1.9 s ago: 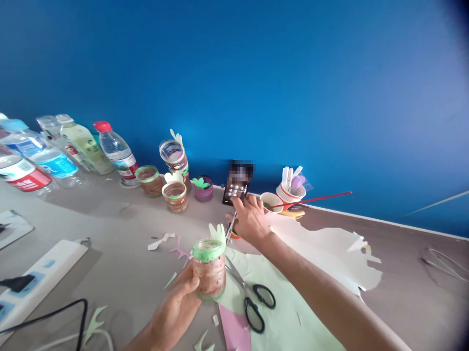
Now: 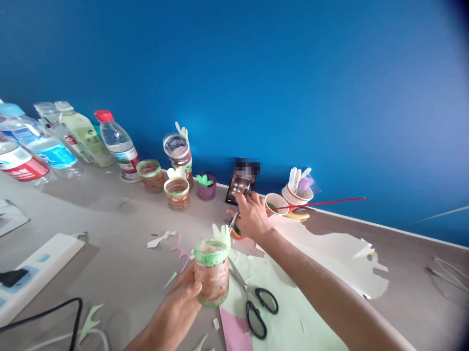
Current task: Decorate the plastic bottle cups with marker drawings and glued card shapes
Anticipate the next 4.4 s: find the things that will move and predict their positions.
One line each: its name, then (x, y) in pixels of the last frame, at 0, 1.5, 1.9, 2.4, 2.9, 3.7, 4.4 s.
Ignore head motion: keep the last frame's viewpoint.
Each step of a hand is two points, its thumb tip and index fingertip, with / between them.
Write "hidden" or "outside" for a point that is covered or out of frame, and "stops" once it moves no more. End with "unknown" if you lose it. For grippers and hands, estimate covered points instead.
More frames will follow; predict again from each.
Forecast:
right hand: (230, 210)/(234, 195) (234, 224)/(233, 210) (232, 224)/(231, 209) (222, 211)/(228, 196) (231, 223)/(234, 206) (229, 217)/(234, 201) (227, 215)/(233, 199)

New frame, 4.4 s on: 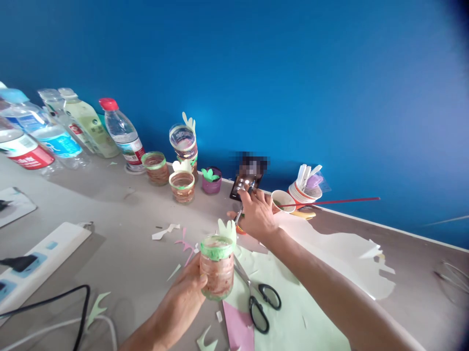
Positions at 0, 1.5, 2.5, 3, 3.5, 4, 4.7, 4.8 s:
black and silver marker pen: (238, 216) (241, 223) (241, 223) (239, 218) (239, 217) (245, 230) stops
right hand: (232, 210)/(239, 194) (237, 219)/(240, 205) (235, 215)/(243, 202) (233, 213)/(238, 198) (232, 212)/(239, 197) (238, 219)/(246, 208) stops

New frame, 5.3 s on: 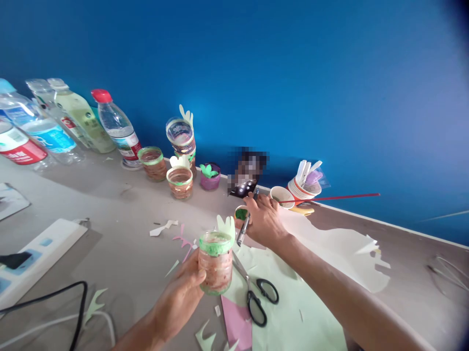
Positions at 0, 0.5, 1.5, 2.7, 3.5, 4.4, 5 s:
brown plastic bottle cup with green rim and card leaf: (215, 262) (215, 262) (215, 262) (214, 261) (214, 260) (214, 261) (231, 272)
black and silver marker pen: (244, 226) (242, 223) (246, 226) (249, 219) (242, 217) (263, 208) (262, 167)
left hand: (204, 267)/(221, 249) (204, 267)/(221, 249) (203, 269)/(220, 250) (204, 266)/(221, 248) (204, 267)/(220, 245) (207, 264)/(222, 250) (223, 292)/(223, 256)
right hand: (236, 217)/(243, 203) (236, 214)/(243, 199) (235, 219)/(243, 205) (238, 213)/(246, 200) (232, 211)/(244, 204) (248, 196)/(254, 184) (266, 169)/(268, 161)

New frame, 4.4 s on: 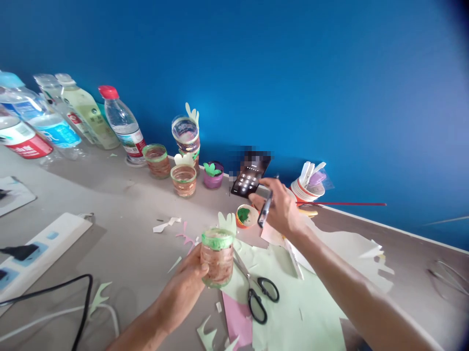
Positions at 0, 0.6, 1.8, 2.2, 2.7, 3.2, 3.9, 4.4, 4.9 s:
brown plastic bottle cup with green rim and card leaf: (217, 257) (232, 269) hidden hidden (242, 293) stops
black and silver marker pen: (266, 207) (265, 167) (302, 261) (298, 337) outside outside outside outside outside
black smartphone: (251, 175) (250, 175) (229, 263) (213, 260) (211, 255) (207, 253) (209, 255) (208, 251) (208, 247)
left hand: (210, 261)/(225, 247) (224, 288)/(225, 253) (143, 293)/(224, 270) (168, 300)/(238, 296) (167, 285)/(237, 291) (157, 290)/(234, 288) (160, 288)/(234, 286) (163, 277)/(234, 284) (162, 275)/(231, 278)
right hand: (251, 195)/(257, 184) (269, 169)/(271, 161) (283, 247)/(284, 230) (284, 288)/(280, 270) outside outside outside outside outside

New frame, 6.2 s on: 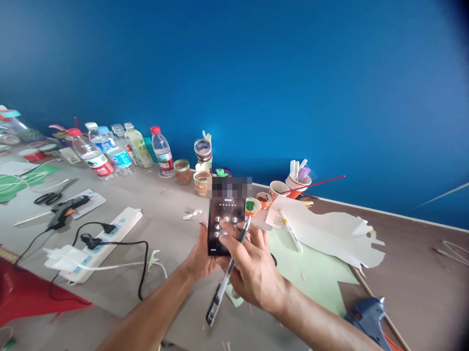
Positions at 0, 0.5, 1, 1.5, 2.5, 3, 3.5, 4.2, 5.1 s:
black and silver marker pen: (229, 272) (230, 270) (249, 296) (249, 299) (233, 292) (229, 283) (224, 271) (243, 290) (271, 187)
right hand: (236, 256)/(220, 241) (234, 252)/(222, 238) (247, 274)/(238, 264) (246, 280)/(238, 269) (232, 276)/(223, 262) (227, 261)/(217, 249) (230, 253)/(214, 240) (240, 266)/(233, 256) (248, 178)/(244, 181)

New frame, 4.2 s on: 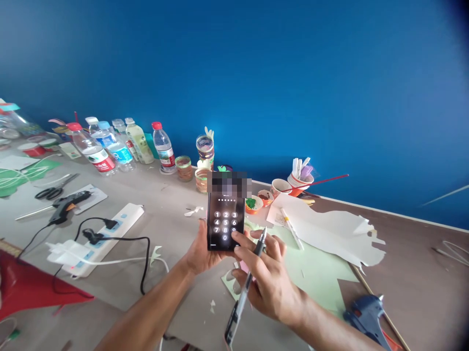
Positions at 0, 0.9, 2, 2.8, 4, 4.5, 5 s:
black and silver marker pen: (245, 287) (274, 185) (269, 162) (271, 163) (314, 202) (416, 338) (365, 313)
black smartphone: (226, 212) (231, 216) (251, 166) (255, 170) stops
left hand: (203, 217)/(240, 221) (204, 219)/(245, 227) (203, 206)/(222, 212) (205, 208)/(222, 212) (220, 221)/(225, 212) (243, 253)/(231, 212) (244, 249)/(229, 211)
right hand: (242, 263)/(235, 253) (251, 175)/(247, 178) (264, 151)/(260, 153) (269, 164)/(266, 155) (304, 186)/(302, 177) (369, 321)/(378, 297) (336, 300)/(333, 280)

